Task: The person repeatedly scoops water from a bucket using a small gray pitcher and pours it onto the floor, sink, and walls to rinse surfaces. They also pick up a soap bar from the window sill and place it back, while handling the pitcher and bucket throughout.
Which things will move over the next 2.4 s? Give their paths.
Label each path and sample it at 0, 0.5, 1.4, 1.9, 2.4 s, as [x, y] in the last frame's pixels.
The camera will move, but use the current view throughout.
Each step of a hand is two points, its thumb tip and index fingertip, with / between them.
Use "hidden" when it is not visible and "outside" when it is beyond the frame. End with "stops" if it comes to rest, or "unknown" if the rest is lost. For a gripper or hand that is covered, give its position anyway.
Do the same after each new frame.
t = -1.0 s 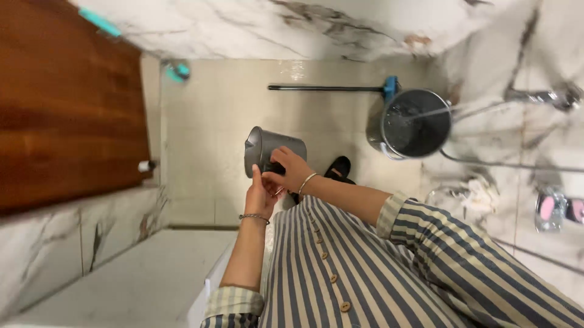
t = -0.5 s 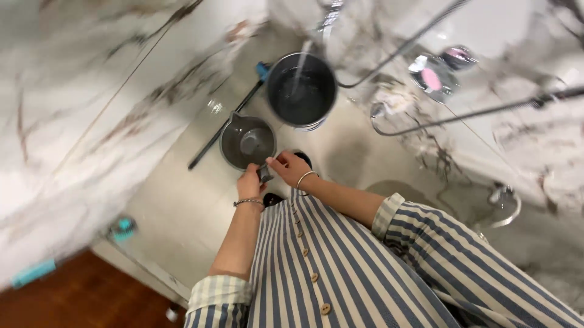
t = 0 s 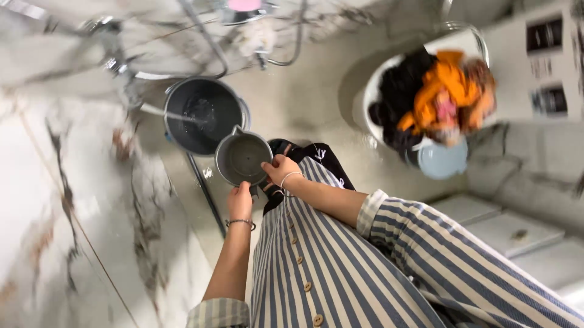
small gray pitcher: [244, 159] [294, 171] [299, 129] [308, 116] [305, 113]
left hand: [246, 182]/[250, 191] [281, 185]/[276, 194] [290, 143]/[285, 147] [300, 129]/[297, 132] [298, 135]/[292, 134]
right hand: [262, 164]/[274, 171] [302, 189]/[303, 191] [455, 120]/[486, 111] unknown

